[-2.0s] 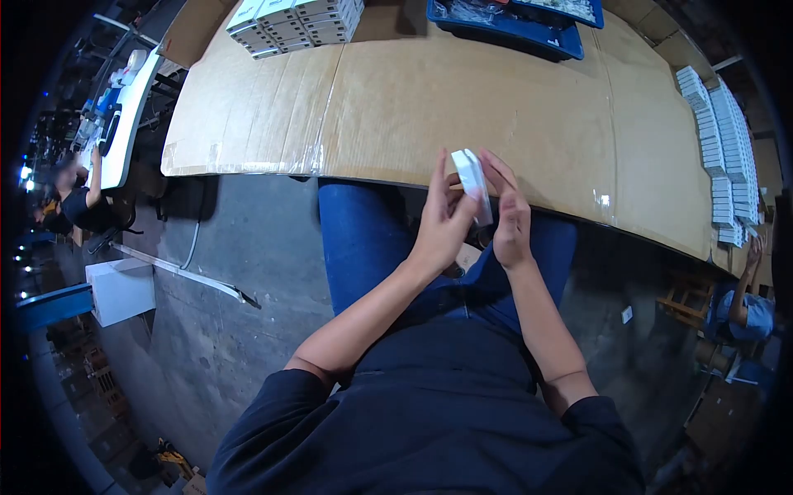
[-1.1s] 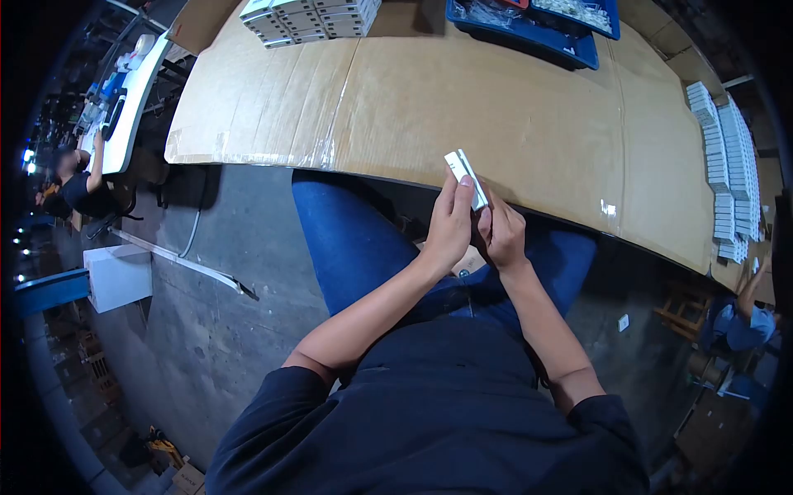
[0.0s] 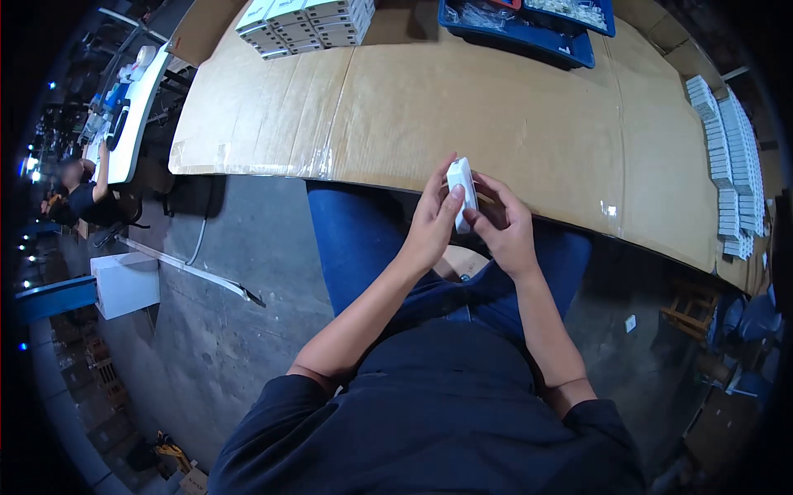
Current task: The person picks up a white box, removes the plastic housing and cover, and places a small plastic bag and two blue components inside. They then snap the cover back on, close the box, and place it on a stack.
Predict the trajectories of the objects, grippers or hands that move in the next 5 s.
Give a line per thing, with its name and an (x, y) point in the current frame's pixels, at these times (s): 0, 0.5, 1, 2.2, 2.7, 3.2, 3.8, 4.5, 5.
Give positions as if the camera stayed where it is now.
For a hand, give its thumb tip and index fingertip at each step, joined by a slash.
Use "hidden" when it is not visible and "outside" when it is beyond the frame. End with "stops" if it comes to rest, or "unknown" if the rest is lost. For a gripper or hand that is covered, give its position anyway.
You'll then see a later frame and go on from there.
left hand: (462, 188)/(453, 157) (453, 193)/(447, 158) (463, 207)/(459, 161) (475, 220)/(449, 159) (450, 211)/(444, 167) (448, 208)/(443, 166) (432, 166)/(462, 164) (444, 184)/(477, 194) (446, 181)/(439, 160)
right hand: (471, 208)/(473, 176) (466, 220)/(468, 180) (489, 195)/(456, 194) (461, 197)/(458, 181) (460, 203)/(445, 188) (460, 200)/(442, 192) (456, 227)/(476, 166) (461, 234)/(468, 183) (489, 184)/(481, 168)

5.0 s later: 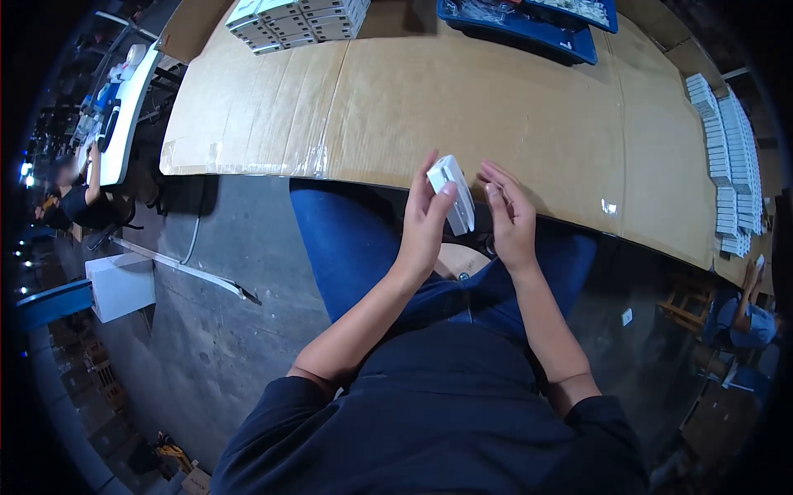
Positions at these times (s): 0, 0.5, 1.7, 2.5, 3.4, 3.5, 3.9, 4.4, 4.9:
white plastic housing base: (447, 196) (454, 194) (452, 191) (468, 216) (444, 134) (443, 133) (450, 122) (456, 92) (456, 92)
white square plastic cover: (461, 193) (466, 184) (466, 186) (504, 206) (546, 150) (547, 150) (543, 133) (547, 107) (547, 107)
left hand: (448, 182)/(440, 159) (475, 222)/(441, 153) (469, 220)/(437, 155) (443, 178)/(486, 189) (443, 182)/(449, 148) (450, 189)/(456, 154) (464, 177)/(460, 144) (478, 152)/(466, 112) (471, 149)/(454, 112)
right hand: (492, 185)/(483, 167) (466, 196)/(456, 177) (470, 202)/(456, 176) (487, 242)/(496, 177) (523, 190)/(534, 168) (523, 192)/(533, 166) (521, 182)/(527, 160) (538, 137)/(539, 127) (489, 13)/(494, 17)

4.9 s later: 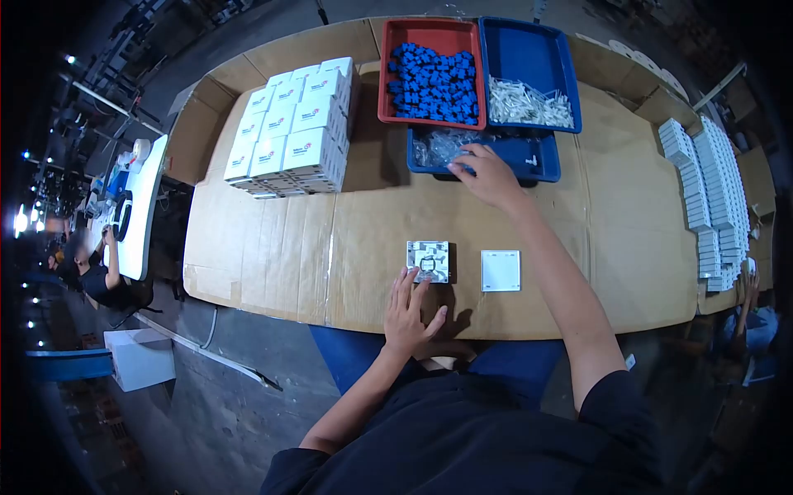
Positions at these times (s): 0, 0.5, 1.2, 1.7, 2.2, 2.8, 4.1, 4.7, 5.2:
small clear plastic bag: hidden (468, 161) (480, 267) (488, 273) (471, 275) (478, 302) (479, 306) (485, 300) (483, 307)
left hand: (443, 307)/(427, 278) (439, 306)/(426, 281) (462, 264)/(469, 266) (464, 261)/(473, 268) (474, 286)/(467, 280) (477, 301)/(474, 299) (466, 288)/(479, 285) (479, 323)/(486, 286) (477, 323)/(478, 292)
right hand: (453, 168)/(459, 163) (464, 161)/(472, 153) (494, 271)/(493, 252) (510, 275)/(502, 273) (493, 284)/(493, 284) (484, 306)/(485, 304) (490, 302)/(487, 289) stops

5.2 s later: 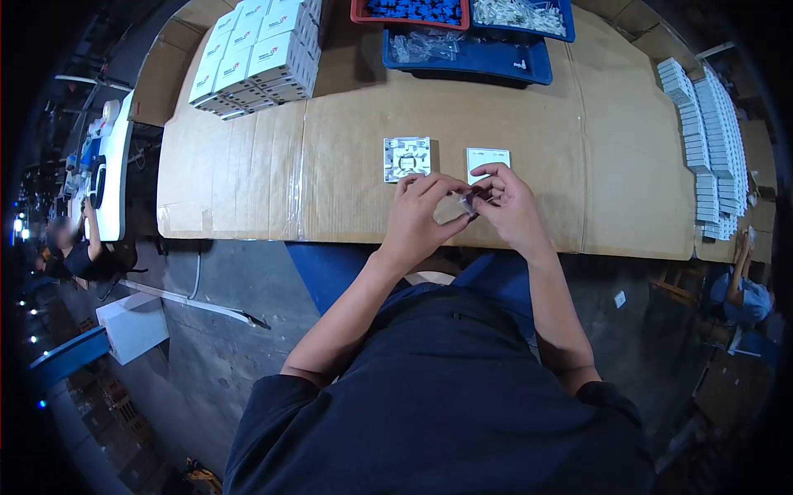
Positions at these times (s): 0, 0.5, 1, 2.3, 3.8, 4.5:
small clear plastic bag: (471, 202) (450, 223) (460, 230) (438, 217) (428, 223) (462, 189)
small white wall plug with screw: hidden hidden hidden hidden outside (544, 92)
left hand: (465, 221)/(464, 183) (452, 189)/(474, 206) (456, 195)/(478, 208) (431, 183)/(465, 207) (418, 190)/(455, 210) (446, 150)/(490, 175)
right hand: (472, 199)/(472, 181) (478, 185)/(457, 196) (466, 195)/(445, 205) (516, 102)/(514, 105) outside (552, 94)/(550, 85)

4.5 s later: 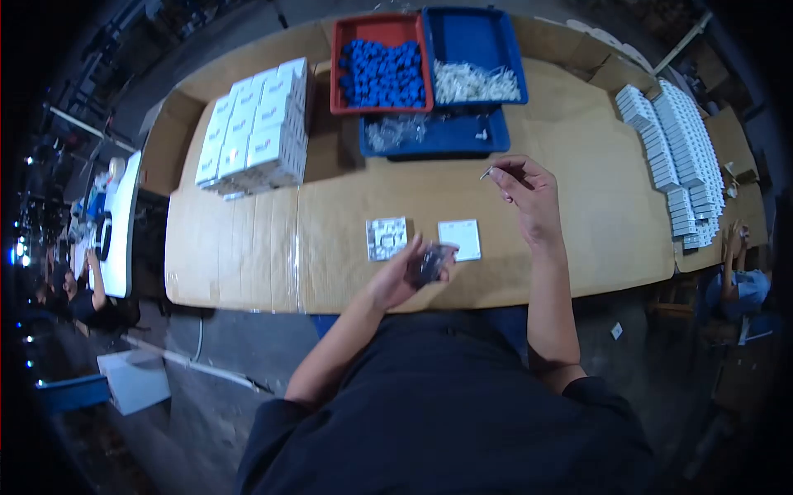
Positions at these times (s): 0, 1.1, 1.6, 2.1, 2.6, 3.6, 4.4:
small clear plastic bag: (430, 264) (422, 264) (407, 262) (407, 256) (407, 257) (411, 232) (409, 235)
small white wall plug with screw: (487, 173) (437, 261) hidden hidden hidden hidden hidden
small white wall plug with screw: hidden hidden hidden hidden (505, 80) (425, 213) (411, 231)
left hand: (414, 233)/(453, 249) (413, 234)/(430, 249) (396, 235)/(431, 252) (398, 232)/(429, 247) (397, 233)/(426, 247) (401, 204)/(431, 218) (398, 211)/(424, 221)
right hand: (493, 173)/(493, 165) (414, 248)/(408, 255) (472, 165)/(466, 166) (510, 87)/(505, 80) (506, 82)/(505, 76) (431, 208)/(431, 203) (411, 219)/(406, 223)

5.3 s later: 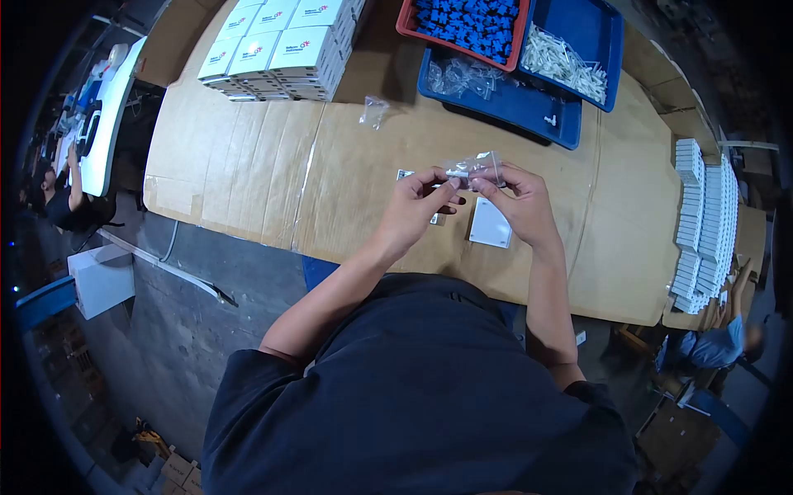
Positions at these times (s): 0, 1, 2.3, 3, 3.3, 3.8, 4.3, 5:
small clear plastic bag: (472, 171) (474, 168) (454, 218) (453, 215) (444, 216) (439, 211) (440, 209) (452, 209)
small white wall plug with screw: hidden hidden hidden hidden hidden hidden (610, 78) (467, 195)
left hand: (455, 183)/(461, 182) (449, 179)/(452, 170) (453, 182)/(472, 201) (450, 182)/(472, 206) (441, 185)/(467, 210) (438, 182)/(464, 205) (435, 176)/(462, 200) (451, 176)/(475, 198)
right hand: (479, 185)/(473, 175) (475, 185)/(476, 181) (463, 198)/(446, 210) (498, 172)/(479, 186) (574, 94)/(571, 93) (582, 64)/(580, 60) (619, 69)/(618, 64) (477, 190)/(475, 182)

